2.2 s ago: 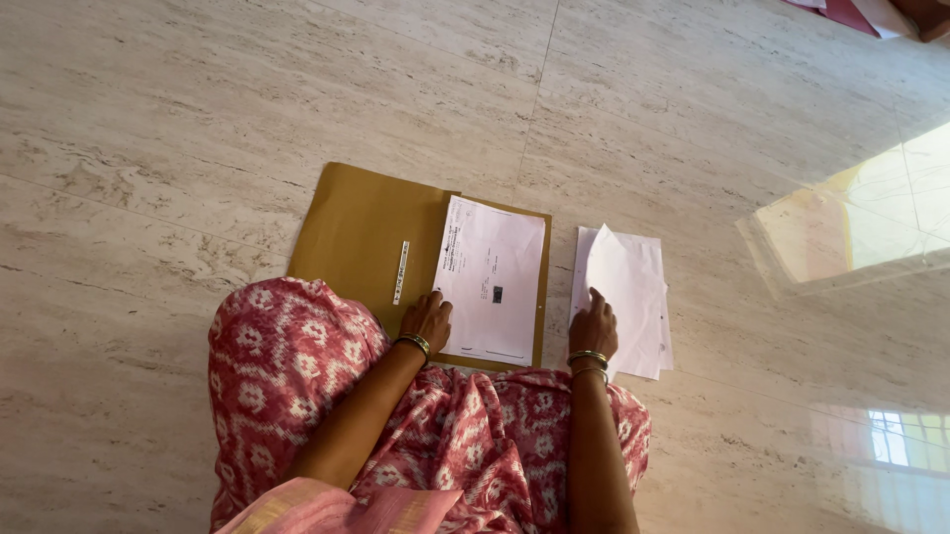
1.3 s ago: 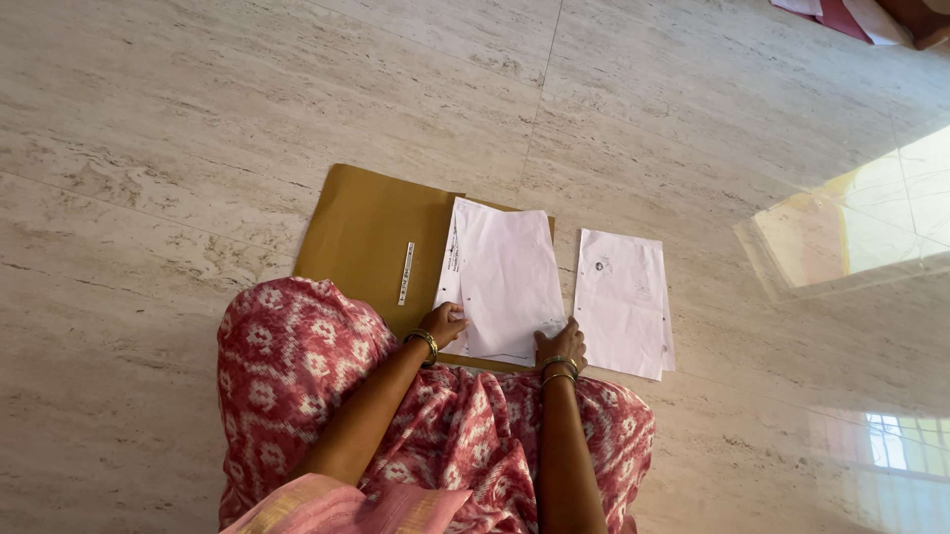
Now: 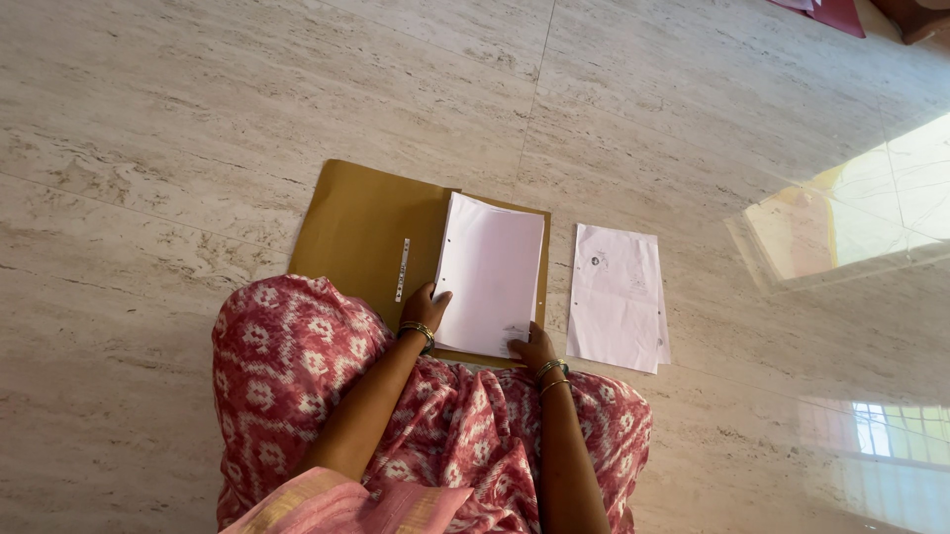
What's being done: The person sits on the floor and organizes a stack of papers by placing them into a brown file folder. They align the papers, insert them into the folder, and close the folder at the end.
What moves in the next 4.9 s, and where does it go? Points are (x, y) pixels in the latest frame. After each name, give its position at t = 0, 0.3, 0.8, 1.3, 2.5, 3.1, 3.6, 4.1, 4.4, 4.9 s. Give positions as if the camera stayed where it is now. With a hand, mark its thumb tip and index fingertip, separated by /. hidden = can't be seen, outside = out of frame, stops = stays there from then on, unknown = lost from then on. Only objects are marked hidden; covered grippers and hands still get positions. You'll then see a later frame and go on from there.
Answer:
left hand: (450, 295)/(437, 291) (443, 284)/(431, 287) (435, 276)/(425, 280) (437, 276)/(429, 281) (441, 290)/(436, 286) (433, 284)/(427, 285) (440, 288)/(434, 290) (446, 285)/(437, 301) (439, 273)/(430, 251) (443, 269)/(444, 248)
right hand: (511, 340)/(514, 326) (509, 341)/(510, 329) (508, 344)/(509, 334) (511, 339)/(513, 327) (515, 340)/(519, 326) (518, 334)/(523, 321) (518, 339)/(524, 326) (517, 338)/(527, 328) (517, 338)/(531, 326) (521, 334)/(538, 321)

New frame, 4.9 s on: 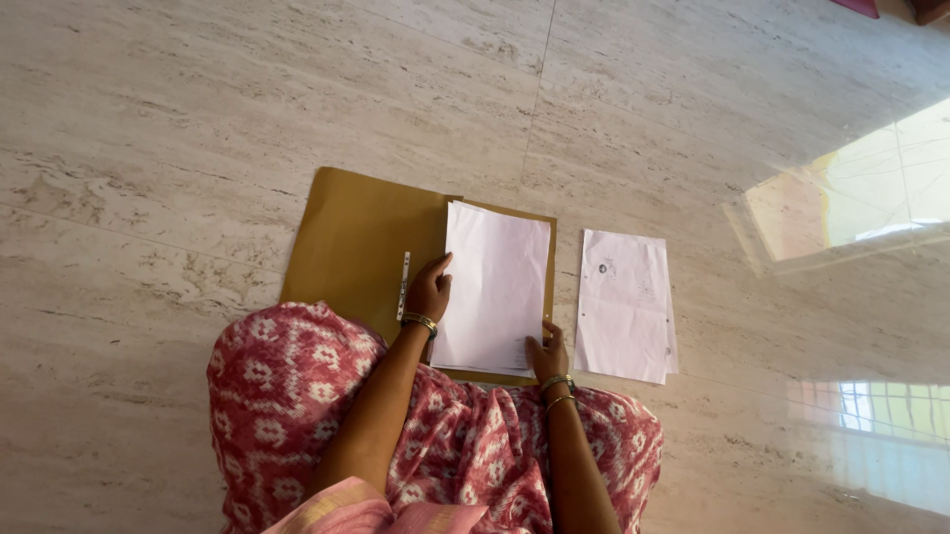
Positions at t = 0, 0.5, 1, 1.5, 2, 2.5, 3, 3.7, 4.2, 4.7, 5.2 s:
mostly blank punched sheet with corner stamp: (493, 291) (510, 272) (531, 295) (577, 420) outside outside (579, 415) (588, 394) stops
left hand: (449, 277)/(449, 255) (454, 274)/(455, 254) (450, 284)/(450, 263) (445, 313)/(445, 290) (512, 355)/(495, 331) (487, 342)/(480, 318) (450, 317)/(448, 303) (445, 318)/(443, 297) (447, 318)/(446, 292) (459, 325)/(446, 295) (458, 318)/(449, 298)
right hand: (530, 339)/(546, 324) (528, 338)/(542, 324) (528, 343)/(550, 323) (516, 343)/(523, 342) (500, 420)/(505, 415) (504, 421)/(508, 415) (470, 340)/(471, 313) (511, 319)/(537, 283) (565, 339)/(591, 309) (579, 341)/(590, 310) (598, 330)/(611, 299)

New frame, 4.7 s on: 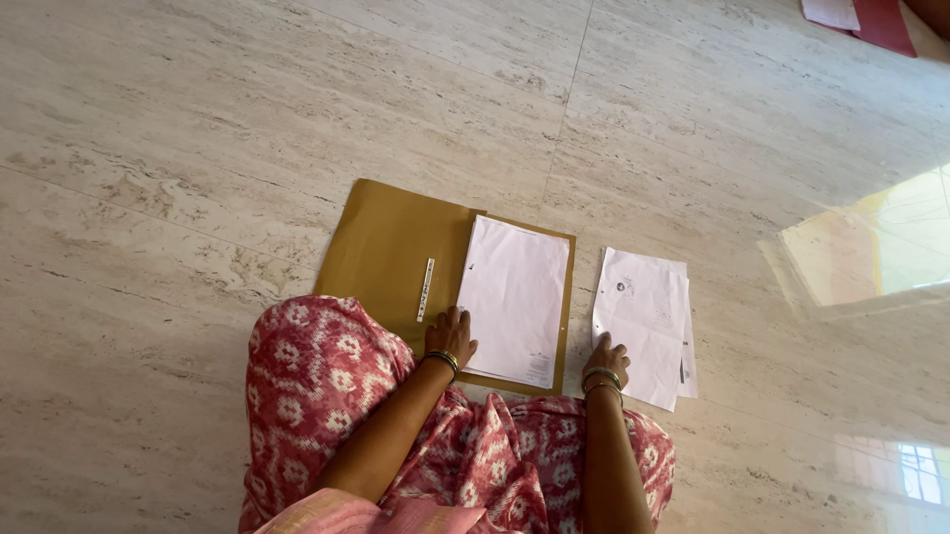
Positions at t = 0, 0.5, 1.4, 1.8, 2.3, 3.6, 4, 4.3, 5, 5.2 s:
punched sheet with round emblem: (640, 326) (645, 326) (538, 313) (527, 313) (522, 310) (514, 305) stops
left hand: (474, 343)/(464, 314) (473, 335)/(465, 316) (504, 331)/(497, 330) (483, 330)/(475, 323) (474, 330)/(470, 320) (470, 322)/(466, 315) (469, 318)/(457, 303) (469, 319)/(464, 312) (462, 316)/(459, 311) (463, 315)/(457, 308)
right hand: (594, 369)/(605, 339) (612, 358)/(626, 328) (518, 346)/(522, 323) (473, 359)/(481, 342) (519, 359)/(553, 340) (551, 347)/(563, 345) (552, 352)/(559, 345) stops

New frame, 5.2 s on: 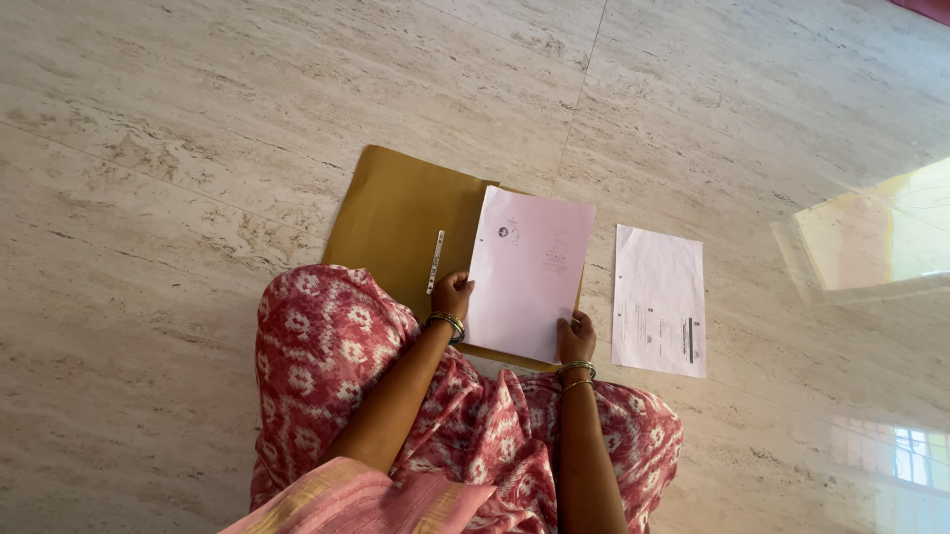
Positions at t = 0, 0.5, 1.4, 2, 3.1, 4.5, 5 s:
punched sheet with round emblem: (528, 274) (524, 267) (526, 249) (527, 267) (524, 258) (553, 274) (553, 274)
printed sheet with dark header bar: (659, 300) (659, 300) (659, 300) (659, 300) (659, 300) (676, 296) (631, 294)
left hand: (475, 281)/(468, 274) (479, 270)/(474, 246) (488, 266)/(484, 236) (487, 280)/(476, 259) (470, 295)/(468, 284) (483, 307)/(482, 277) (508, 302)/(506, 294)
right hand: (561, 319)/(566, 312) (561, 318)/(569, 310) (561, 322)/(568, 313) (562, 323)/(578, 307) (490, 304)/(510, 270) (644, 342)/(651, 322) (585, 308)/(579, 299)

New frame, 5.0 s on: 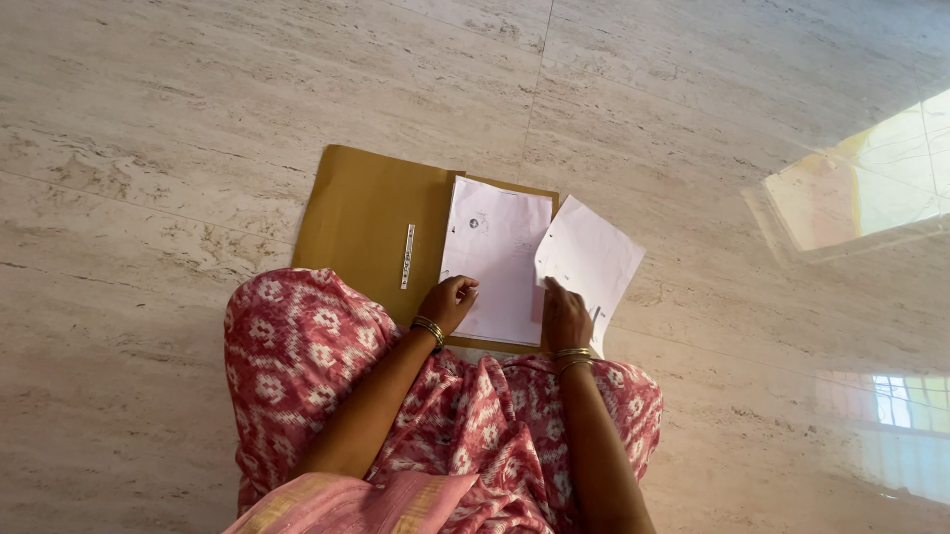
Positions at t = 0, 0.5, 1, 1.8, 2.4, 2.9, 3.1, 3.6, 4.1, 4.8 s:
printed sheet with dark header bar: (588, 271) (515, 279) (506, 277) (497, 274) (489, 268) (490, 269) (491, 268) (492, 275) (492, 272) (495, 268)
left hand: (476, 293)/(474, 286) (466, 292)/(456, 279) (464, 289)/(454, 289) (449, 275)/(438, 269) (442, 275)/(435, 269) (439, 271)/(433, 267) (440, 271)/(434, 267) (439, 279)/(435, 270) (455, 262)/(452, 238) (454, 252)/(450, 246)
right hand: (552, 292)/(545, 283) (464, 335)/(451, 320) (528, 310)/(548, 294) (531, 310)/(546, 295) (528, 308)/(542, 291) (526, 310)/(541, 292) (526, 310)/(541, 293) (528, 313)/(546, 291) (523, 320)/(528, 292) (526, 319)/(528, 298)

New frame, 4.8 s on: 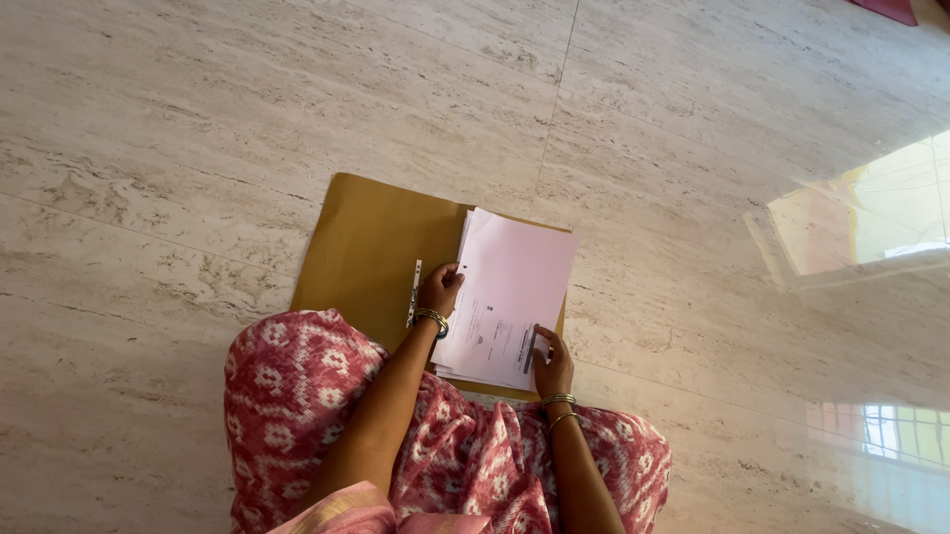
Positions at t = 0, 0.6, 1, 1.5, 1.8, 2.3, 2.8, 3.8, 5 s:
left hand: (463, 277)/(458, 269) (449, 288)/(456, 275) (447, 310)/(456, 286) (439, 329)/(436, 303) (447, 373)/(442, 314) (485, 348)/(469, 285) (481, 354)/(466, 293) (484, 350)/(467, 288) (462, 354)/(459, 296)
right hand: (536, 350)/(538, 329) (541, 345)/(550, 321) (539, 344)/(557, 322) (563, 336)/(576, 327) (570, 335)/(579, 323) (522, 330)/(532, 308) (475, 301)/(477, 272) (517, 293)/(545, 269) (500, 356)/(541, 329)

